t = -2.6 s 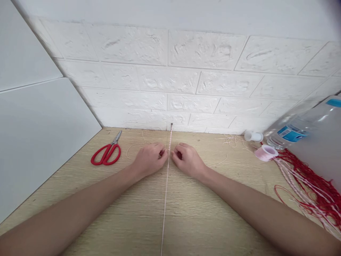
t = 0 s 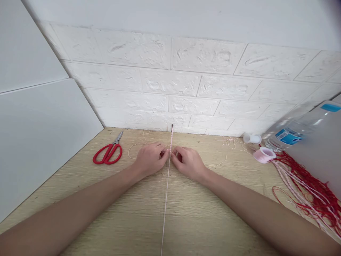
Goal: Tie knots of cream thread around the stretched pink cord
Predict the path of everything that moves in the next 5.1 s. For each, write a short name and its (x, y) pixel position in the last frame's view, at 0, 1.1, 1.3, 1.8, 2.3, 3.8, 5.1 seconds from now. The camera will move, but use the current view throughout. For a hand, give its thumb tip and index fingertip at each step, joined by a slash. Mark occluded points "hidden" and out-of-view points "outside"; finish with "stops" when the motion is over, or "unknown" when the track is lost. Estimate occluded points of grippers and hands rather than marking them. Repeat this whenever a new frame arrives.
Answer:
left hand: (168, 151)/(161, 158) (169, 151)/(162, 158) (169, 152)/(161, 158) (166, 155)/(160, 160) (168, 159)/(162, 163) (171, 171)/(166, 175) (167, 153)/(165, 159)
right hand: (174, 156)/(177, 160) (176, 154)/(182, 162) (169, 165)/(176, 172) (171, 165)/(172, 167) (172, 156)/(177, 164) (171, 157)/(173, 163) (185, 155)/(179, 159)

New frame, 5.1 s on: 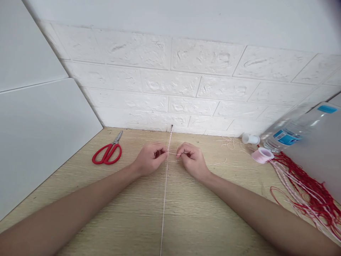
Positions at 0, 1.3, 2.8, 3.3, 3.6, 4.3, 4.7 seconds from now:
cream thread: (172, 154) (185, 162) (178, 164) (170, 163) stops
left hand: (167, 154)/(165, 159) (166, 158)/(164, 162) (166, 149)/(160, 158) (165, 152)/(161, 159) (167, 156)/(162, 160) (167, 163)/(164, 164) (167, 162)/(166, 162)
right hand: (185, 155)/(179, 159) (231, 153)/(234, 158) (190, 196)/(175, 192) (173, 184)/(170, 179) (175, 180)/(168, 174) (177, 176)/(167, 170) (177, 176)/(167, 170)

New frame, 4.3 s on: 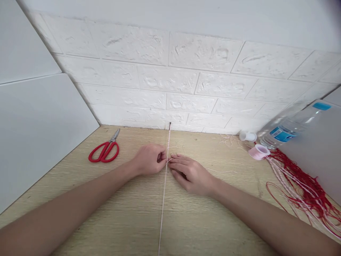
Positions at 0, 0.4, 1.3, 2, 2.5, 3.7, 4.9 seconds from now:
left hand: (165, 160)/(162, 161) (165, 159)/(164, 160) (168, 159)/(163, 164) (164, 165)/(160, 168) (166, 157)/(154, 161) (150, 137)/(144, 146) (135, 140)/(131, 145)

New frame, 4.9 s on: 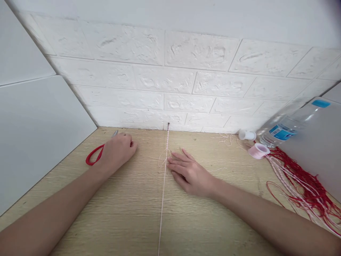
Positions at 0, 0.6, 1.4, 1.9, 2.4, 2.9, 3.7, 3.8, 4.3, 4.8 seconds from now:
cream thread: (163, 159) (164, 156) (164, 160) (165, 162) (165, 160) (166, 159) (165, 153) stops
left hand: (133, 141)/(129, 147) (154, 154)/(157, 150) (153, 164)/(149, 164) (144, 162)/(142, 164) (159, 162)/(160, 159) (158, 159)/(155, 163) (153, 152)/(152, 152) (154, 151)/(154, 151) (164, 154)/(160, 160) (160, 152)/(156, 159)
right hand: (175, 175)/(166, 168) (178, 164)/(180, 162) (179, 170)/(176, 169) (180, 167)/(175, 163) (176, 167)/(172, 160) (178, 163)/(177, 164) (182, 158)/(180, 154) (180, 159)/(179, 154) (169, 156)/(170, 158) (173, 155)/(176, 159)

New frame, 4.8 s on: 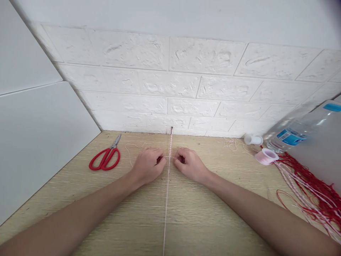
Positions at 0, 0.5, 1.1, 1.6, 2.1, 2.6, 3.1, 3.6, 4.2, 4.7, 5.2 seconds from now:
right hand: (177, 160)/(180, 164) (174, 159)/(175, 164) (177, 158)/(184, 163) (179, 157)/(184, 162) (179, 157)/(184, 162) (177, 158)/(177, 157) (176, 166)/(173, 167) (178, 157)/(175, 154) (175, 164)/(171, 159) (178, 164)/(174, 162) (174, 160)/(181, 168)

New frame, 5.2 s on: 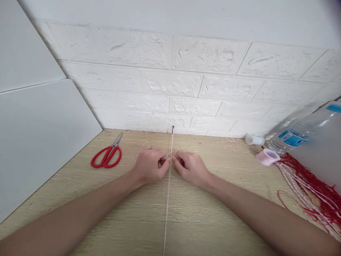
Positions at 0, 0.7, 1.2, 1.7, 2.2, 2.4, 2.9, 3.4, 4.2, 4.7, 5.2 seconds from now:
cream thread: (169, 154) (170, 157) (171, 158) (171, 158) (171, 159) stops
left hand: (169, 160)/(159, 167) (170, 162)/(164, 167) (170, 163)/(162, 170) (170, 166)/(163, 173) (172, 173)/(164, 178) (172, 171)/(166, 176) (174, 176)/(166, 181) (174, 176)/(168, 181) (171, 166)/(170, 167) stops
right hand: (175, 159)/(182, 166) (174, 158)/(180, 167) (174, 158)/(181, 166) (173, 159)/(180, 169) (173, 163)/(180, 169) (174, 163)/(177, 168) (172, 162)/(179, 169) (173, 164)/(178, 169) (175, 166)/(176, 167) stops

